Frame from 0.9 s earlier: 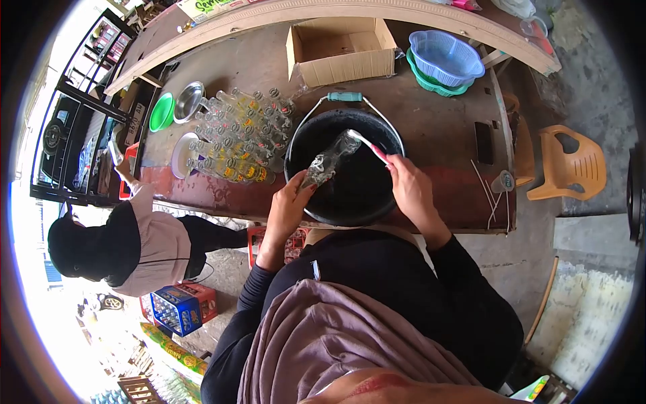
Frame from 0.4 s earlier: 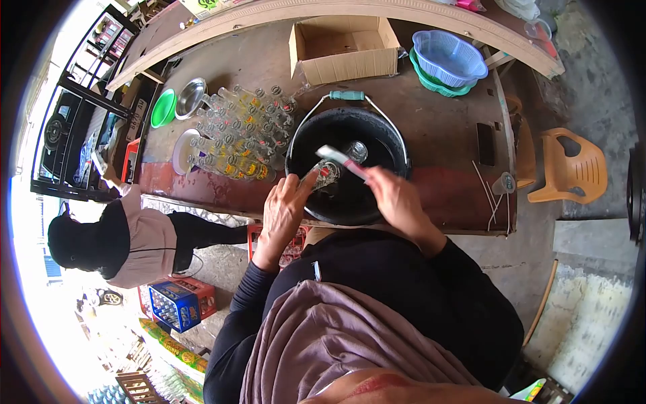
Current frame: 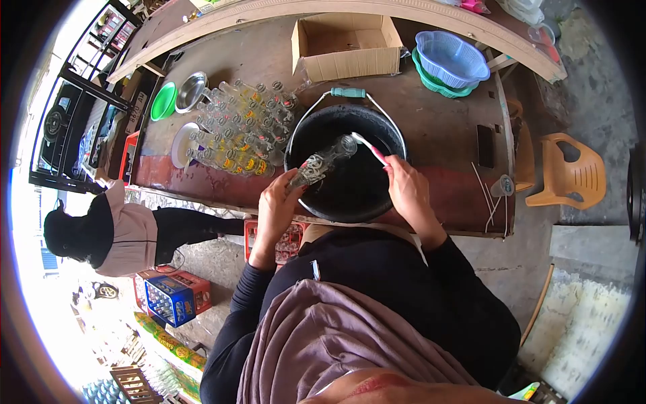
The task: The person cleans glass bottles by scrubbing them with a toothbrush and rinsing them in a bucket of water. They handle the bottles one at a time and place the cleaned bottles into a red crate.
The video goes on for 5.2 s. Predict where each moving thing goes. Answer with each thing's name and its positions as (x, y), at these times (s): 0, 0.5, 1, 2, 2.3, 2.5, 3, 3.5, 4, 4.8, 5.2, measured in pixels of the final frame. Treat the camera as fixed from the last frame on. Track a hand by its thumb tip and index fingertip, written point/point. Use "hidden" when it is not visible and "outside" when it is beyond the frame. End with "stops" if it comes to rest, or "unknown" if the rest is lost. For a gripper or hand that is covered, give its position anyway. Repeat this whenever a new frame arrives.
clear glass bottle: (323, 163) (328, 155) (328, 159) (378, 133) (374, 147) (374, 151) (370, 155) (244, 159) (268, 159) (282, 143) (278, 142)
pink and white toothbrush: (374, 150) (344, 168) (337, 175) (433, 97) (424, 125) (422, 129) (416, 131) (374, 135) (355, 143) (349, 153) (346, 155)
left hand: (300, 181)/(294, 168) (292, 176)/(315, 182) (306, 188)/(299, 171) (327, 139)/(326, 152) (333, 134)/(342, 151) (334, 138)/(342, 154) (329, 139)/(337, 156) (188, 163)/(201, 151) (261, 148)/(249, 149) (286, 144)/(273, 138) (279, 148)/(265, 138)
right hand: (384, 165)/(385, 162) (370, 182)/(367, 173) (363, 189)/(360, 181) (410, 124)/(407, 115) (376, 163)/(398, 134) (373, 169)/(397, 137) (368, 174)/(392, 140) (354, 173)/(365, 148) (352, 173)/(354, 159) (353, 177)/(356, 164) (353, 178)/(355, 167)

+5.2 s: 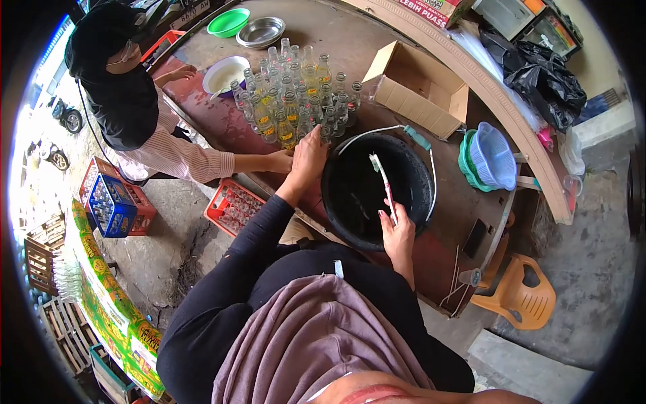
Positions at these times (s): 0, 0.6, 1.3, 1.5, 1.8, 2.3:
pink and white toothbrush: (387, 187) (385, 187) (373, 200) (371, 200) (364, 202) (357, 202)
left hand: (328, 140)/(321, 123) (285, 159)/(284, 149) (256, 192)/(255, 185) (240, 195)/(239, 188) (235, 219)/(232, 212) (249, 236)/(249, 234)
right hand: (382, 209)/(388, 201) (382, 207)/(388, 200) (381, 212)/(382, 201) (379, 212)/(380, 203) (374, 212)/(374, 204) (364, 215)/(363, 206)

